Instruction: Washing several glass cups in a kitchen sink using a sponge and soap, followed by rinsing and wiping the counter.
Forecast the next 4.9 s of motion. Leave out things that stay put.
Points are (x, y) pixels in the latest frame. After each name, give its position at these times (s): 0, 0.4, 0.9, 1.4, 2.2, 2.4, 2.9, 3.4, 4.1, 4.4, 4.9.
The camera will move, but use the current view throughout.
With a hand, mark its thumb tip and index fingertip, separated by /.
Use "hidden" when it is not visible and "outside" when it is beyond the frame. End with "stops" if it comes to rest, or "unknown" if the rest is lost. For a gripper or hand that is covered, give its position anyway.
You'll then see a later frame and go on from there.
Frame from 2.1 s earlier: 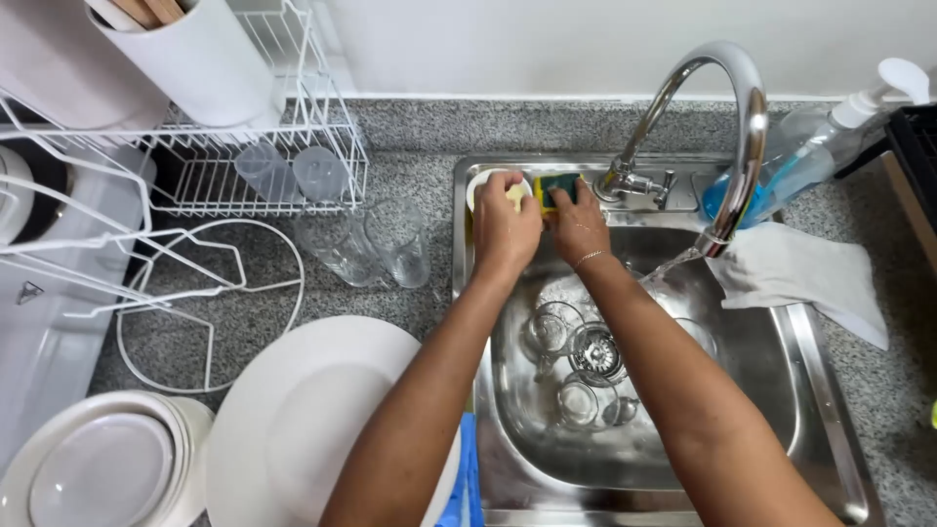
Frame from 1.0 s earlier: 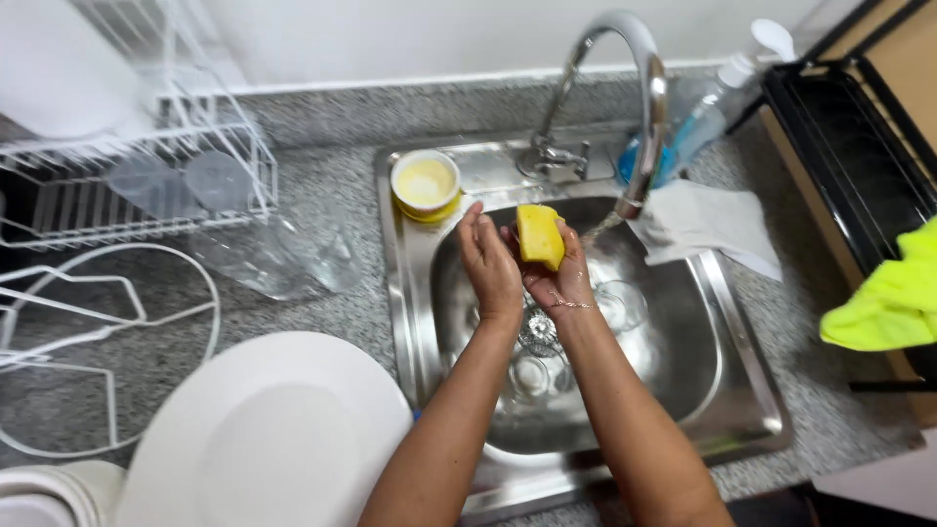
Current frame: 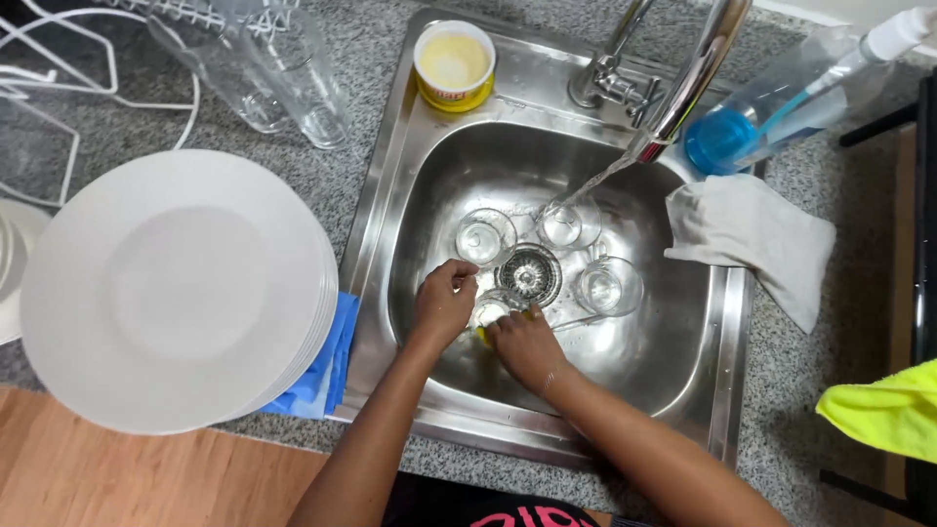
yellow and green sponge: (490, 331) (538, 288) (519, 269) (630, 227) (581, 224) (510, 201) (434, 55) (512, 291) (551, 276) (540, 285) (570, 277)
short glass cup with handle: (492, 310) (529, 283) (541, 265) (567, 267) (545, 278) (523, 292) (523, 300) (533, 291) (548, 262) (536, 265) (526, 269)
left hand: (471, 280)/(477, 270) (541, 297)/(516, 245) (545, 220)/(550, 234) (562, 271)/(562, 259) (553, 291)/(535, 274) (516, 306)/(498, 283) (474, 320)/(462, 292) (487, 248)/(508, 259) (538, 239)/(537, 238) (532, 260)/(536, 260) (539, 298)/(521, 271)
right hand: (500, 344)/(496, 329) (527, 268)/(525, 272) (521, 298)/(520, 274) (657, 179)/(637, 193) (581, 185)/(580, 207) (507, 161)/(512, 171) (446, 70)/(442, 46) (529, 307)/(523, 283) (532, 295)/(545, 272) (528, 301)/(537, 293) (548, 265)/(563, 268)

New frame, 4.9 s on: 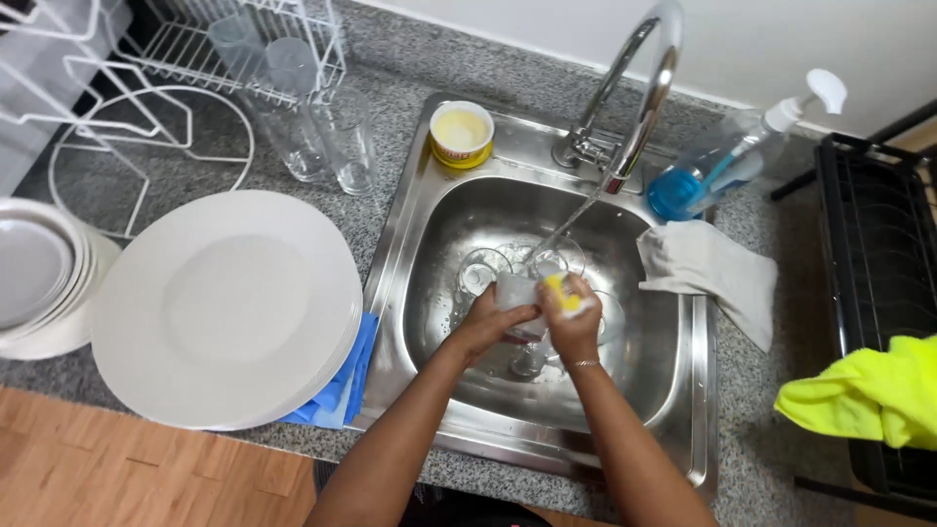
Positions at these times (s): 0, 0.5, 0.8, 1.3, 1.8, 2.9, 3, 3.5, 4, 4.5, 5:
yellow and green sponge: (564, 294) (605, 307) (594, 288) (589, 267) (573, 295) (572, 309) (585, 311) (515, 322) (525, 334) (518, 337) (507, 352)
short glass cup with handle: (523, 305) (537, 305) (534, 296) (543, 316) (543, 301) (532, 315) (521, 311) (525, 313) (528, 330) (522, 327) (507, 338)
left hand: (539, 309)/(522, 291) (517, 299)/(561, 301) (528, 289)/(546, 282) (541, 305)/(532, 286) (521, 274)/(535, 275) (517, 284)/(525, 300) (510, 286)/(517, 302) (529, 285)/(543, 304) (521, 302)/(525, 325) (483, 307)/(463, 300) (472, 272)/(470, 277)
right hand: (545, 284)/(558, 287) (618, 274)/(596, 282) (589, 253)/(585, 264) (567, 269)/(582, 269) (548, 303)/(574, 283) (553, 309)/(552, 298) (565, 308)/(569, 293) (505, 357)/(524, 341) (513, 362)/(526, 345) (512, 362)/(513, 335) (496, 372)/(514, 345)

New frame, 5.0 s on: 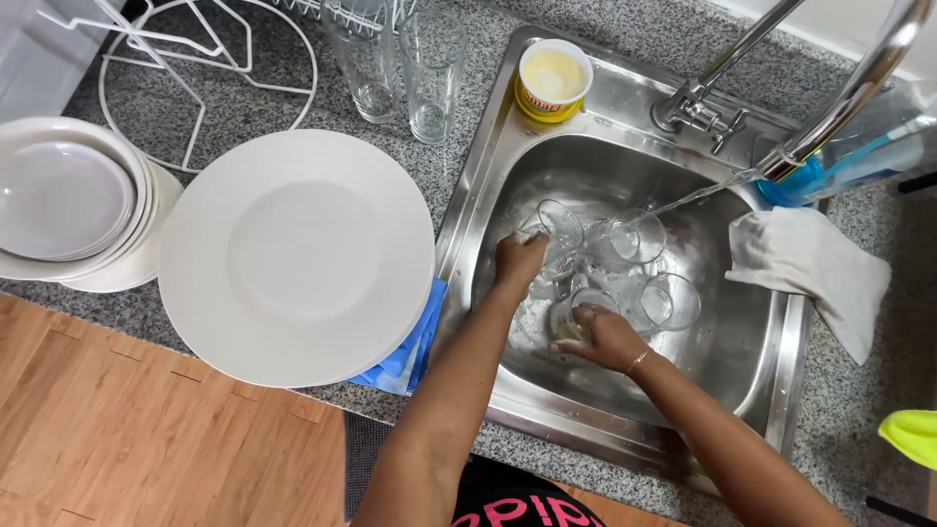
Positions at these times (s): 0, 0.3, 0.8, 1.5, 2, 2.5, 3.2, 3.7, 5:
yellow and green sponge: (567, 328) (566, 328) (556, 333) (593, 265) (574, 258) (583, 249) (642, 262) (692, 277) (648, 263)
short glass cup with handle: (580, 318) (576, 319) (557, 321) stops
short glass cup with handle: (550, 234) (552, 227) (563, 212) (585, 247) (590, 260) (583, 250) (600, 265) (634, 261) (598, 261)
left hand: (545, 241)/(537, 244) (543, 233)/(537, 236) (552, 224)/(546, 230) (620, 242)/(616, 234) (596, 218)/(591, 238) (587, 215)/(584, 226) (628, 278)/(607, 254) (614, 250)/(647, 258) (594, 231)/(593, 250)
right hand: (554, 348)/(574, 320) (560, 309)/(571, 319) (552, 339)/(549, 327) (595, 275)/(605, 261) (555, 282)/(574, 285) (563, 266)/(580, 255) (641, 240)/(659, 237) (684, 228)/(669, 240) (657, 235)/(660, 241)

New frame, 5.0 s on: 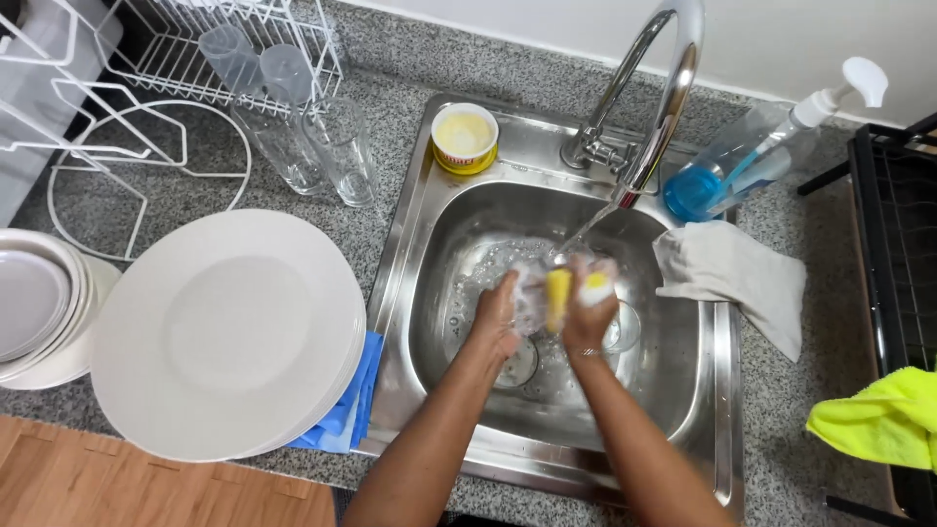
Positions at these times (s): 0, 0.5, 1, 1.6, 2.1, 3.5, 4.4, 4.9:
yellow and green sponge: (571, 294) (594, 258) (561, 287) (514, 329) (526, 314) (600, 265) (570, 252) (620, 322)
short glass cup with handle: (530, 297) (472, 275) stops
short glass cup with handle: (566, 268) (566, 268) (567, 269) (524, 308) (546, 298) (552, 291) (546, 299) (556, 263)
left hand: (521, 270)/(527, 287) (502, 292)/(495, 295) (493, 297)/(496, 304) (516, 279)/(525, 288) (550, 264)/(546, 272) (536, 267)/(558, 274) (560, 272)/(568, 276) (576, 274)/(575, 280)
right hand: (574, 267)/(579, 272) (603, 245)/(610, 237) (556, 293)/(557, 288) (512, 367)/(521, 321) (527, 333)/(537, 326) (597, 260)/(607, 247) (570, 260)/(585, 243) (624, 326)/(631, 312)

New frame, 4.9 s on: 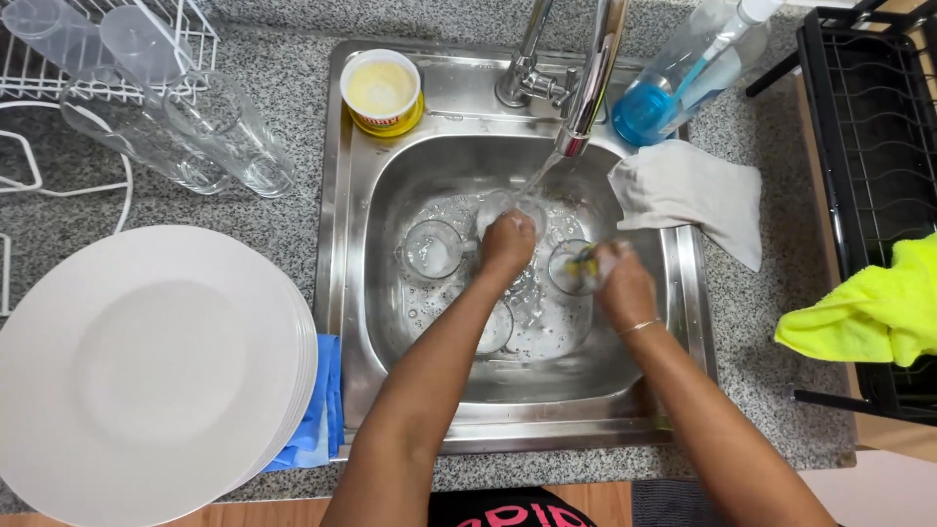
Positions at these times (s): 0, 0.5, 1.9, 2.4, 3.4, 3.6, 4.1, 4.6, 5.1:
yellow and green sponge: (584, 265) hidden (471, 275) (527, 211) (586, 259) (557, 245) (571, 246) (604, 239) (591, 243)
short glass cup with handle: (572, 266) (579, 267) (447, 292) (470, 333) (517, 323) (507, 303) (544, 293) (557, 284) (542, 268)
left hand: (532, 224)/(533, 230) (527, 250)/(526, 224) (450, 234)/(477, 245) (470, 298)/(489, 262) (534, 276)/(540, 256) (503, 248)/(511, 250) (537, 256)/(550, 257) (568, 265)/(581, 270) (531, 220)/(527, 219)
right hand: (589, 268)/(593, 253) (559, 293)/(562, 290) (494, 295)/(478, 258) (515, 204)/(530, 192) (594, 248)/(580, 238) (549, 234)/(573, 222) (547, 242)/(569, 231) (576, 252)/(601, 228) (569, 233)/(580, 227)

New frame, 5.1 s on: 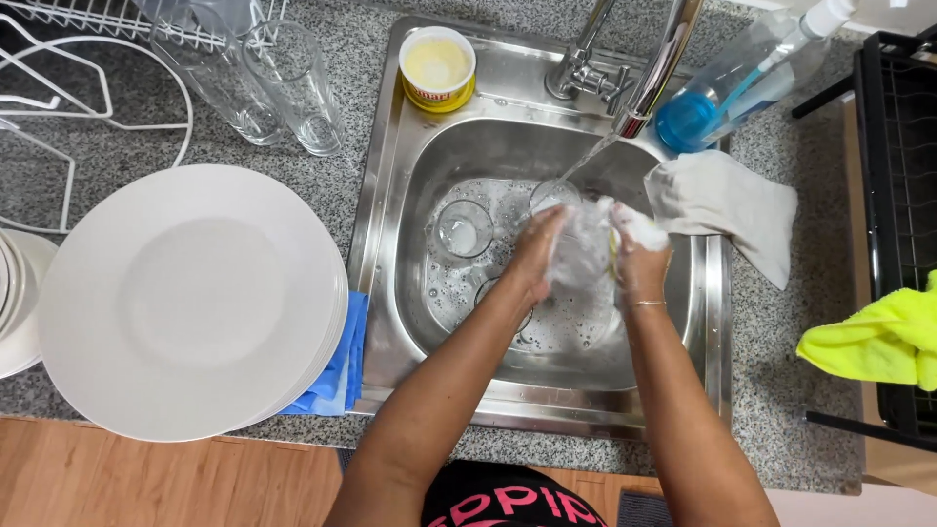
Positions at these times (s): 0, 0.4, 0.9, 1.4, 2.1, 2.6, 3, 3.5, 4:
yellow and green sponge: (624, 237) (616, 255) (564, 245) (591, 278) (591, 304) (591, 324) (585, 275) (542, 202) (546, 207)
short glass cup with handle: (581, 246) (576, 221) (574, 246) (601, 279) (603, 292) (599, 314) stops
tall clear drinking glass: (297, 91) (297, 91) (297, 91) (297, 91) (297, 91) (297, 91) (297, 91) (314, 88) (448, 168)
left hand: (571, 204)/(564, 205) (561, 190)/(584, 213) (564, 210)/(569, 224) (558, 269)/(544, 268) (533, 266)/(532, 265) (471, 224)/(467, 214) (329, 86)/(262, 38) (339, 97)/(325, 107) (460, 139)/(395, 79)
right hand: (603, 224)/(615, 221) (583, 249)/(606, 239) (523, 294)/(556, 251) (583, 293)/(602, 280) (598, 335)/(592, 311) (584, 356)/(590, 322) (590, 271)/(580, 263) (548, 202)/(539, 183) (563, 167)/(537, 190)

